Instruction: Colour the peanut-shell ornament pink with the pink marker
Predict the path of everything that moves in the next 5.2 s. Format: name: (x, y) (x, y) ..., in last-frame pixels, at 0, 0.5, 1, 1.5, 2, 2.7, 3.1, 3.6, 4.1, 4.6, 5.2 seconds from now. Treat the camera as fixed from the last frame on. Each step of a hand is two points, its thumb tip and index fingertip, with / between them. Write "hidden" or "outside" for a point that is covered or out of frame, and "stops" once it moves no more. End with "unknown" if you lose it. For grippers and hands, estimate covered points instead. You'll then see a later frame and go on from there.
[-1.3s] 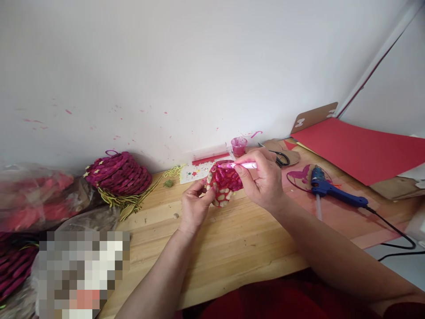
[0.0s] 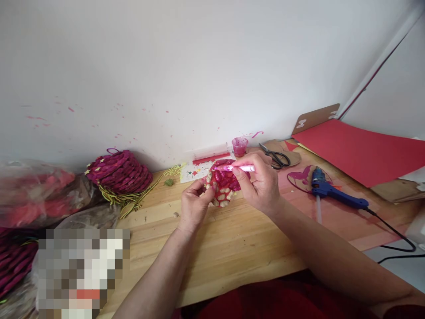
pink and white marker: (235, 168) (233, 169) (234, 167) (235, 167) (235, 165) (232, 170) (232, 169) (232, 168) (228, 174) stops
right hand: (235, 167)/(235, 167) (234, 167)/(234, 169) (234, 166)/(235, 167) (234, 166)/(235, 167) (234, 166)/(234, 167) (231, 169)/(231, 171) (231, 169)/(232, 170) (232, 168)/(232, 169) (227, 173)/(227, 174) stops

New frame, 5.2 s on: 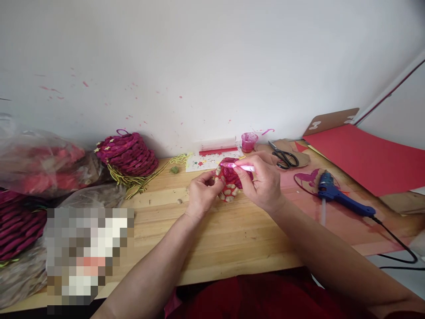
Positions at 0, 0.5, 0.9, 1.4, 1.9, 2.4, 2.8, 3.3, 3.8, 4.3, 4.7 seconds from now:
pink peanut-shell ornament: (230, 178) (230, 178) (231, 178) (231, 176) (231, 174) (233, 176) (232, 175) (226, 165) (224, 167) stops
pink and white marker: (238, 167) (237, 168) (237, 169) (240, 164) (242, 164) (241, 165) (239, 166) (249, 162) (240, 169) (242, 168) (245, 166)
left hand: (227, 178)/(222, 177) (227, 178)/(223, 177) (226, 180)/(223, 179) (226, 178)/(223, 175) (224, 181)/(223, 172) (229, 182)/(227, 174) (228, 184)/(225, 178) (222, 175)/(220, 170) (220, 176)/(221, 169) (216, 176)/(220, 166) (215, 177)/(220, 167)
right hand: (236, 166)/(237, 166) (235, 168)/(236, 168) (234, 168)/(234, 169) (241, 160)/(242, 163) (241, 160)/(243, 163) (240, 162)/(242, 164) (238, 163)/(240, 165) (246, 162)/(247, 163) (241, 166)/(241, 168) (238, 168)/(239, 169) (241, 165)/(242, 167)

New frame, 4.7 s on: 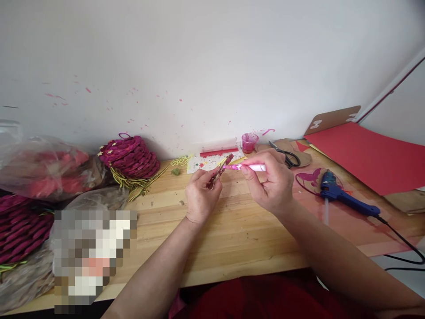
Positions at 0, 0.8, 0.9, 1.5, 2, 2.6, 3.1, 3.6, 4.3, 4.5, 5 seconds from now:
pink peanut-shell ornament: (221, 168) (226, 170) (226, 170) (228, 172) (223, 164) (221, 164) (225, 167) (229, 172) stops
pink and white marker: (244, 167) (244, 164) (244, 162) (241, 164) (264, 127) (251, 135) (265, 128) (243, 162) (242, 164) stops
left hand: (215, 179)/(220, 168) (222, 178)/(221, 171) (223, 178)/(222, 172) (222, 179)/(222, 174) (215, 173)/(211, 169) (213, 173)/(211, 170) (219, 173)/(217, 173) (224, 177)/(221, 175) stops
right hand: (240, 167)/(242, 168) (244, 161)/(245, 162) (245, 160)/(246, 161) (240, 165)/(239, 165) (266, 125)/(265, 126) (247, 135)/(252, 138) (260, 125)/(261, 129) (242, 161)/(241, 162) stops

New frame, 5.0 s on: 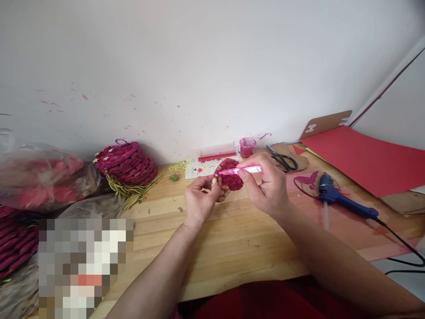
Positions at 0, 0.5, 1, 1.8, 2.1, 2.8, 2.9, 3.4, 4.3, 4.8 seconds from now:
pink and white marker: (240, 171) (243, 169) (240, 173) (247, 165) (247, 163) (248, 165) (245, 167) (246, 167) (248, 164) (249, 162)
right hand: (240, 169)/(239, 170) (241, 170)/(240, 170) (238, 173)/(237, 173) (245, 166)/(245, 166) (246, 164)/(246, 164) (245, 165)/(245, 166) (245, 166)/(245, 166) (245, 165)/(245, 165) (249, 161)/(248, 161) (250, 159)/(248, 159)

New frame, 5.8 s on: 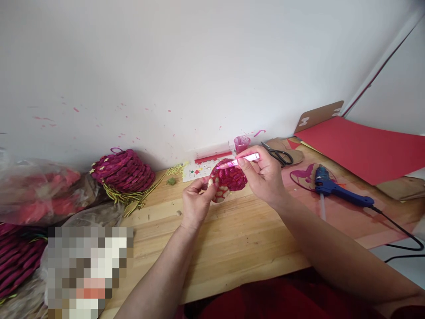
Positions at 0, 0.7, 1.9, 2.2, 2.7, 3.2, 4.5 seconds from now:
pink peanut-shell ornament: (229, 179) (228, 179) (230, 182) (230, 182) (223, 178) (219, 176) (236, 186)
pink and white marker: (239, 161) (236, 165) (237, 164) (237, 164) (261, 125) (244, 135) (242, 159)
left hand: (219, 182)/(216, 181) (220, 182)/(217, 180) (223, 183)/(216, 184) (223, 183)/(217, 184) (216, 179)/(210, 182) (212, 178)/(207, 179) (226, 185)/(222, 187)
right hand: (239, 158)/(239, 159) (235, 165)/(234, 165) (236, 161)/(236, 163) (237, 160)/(236, 161) (258, 125)/(259, 125) (240, 140)/(245, 140) (241, 153)/(244, 156)

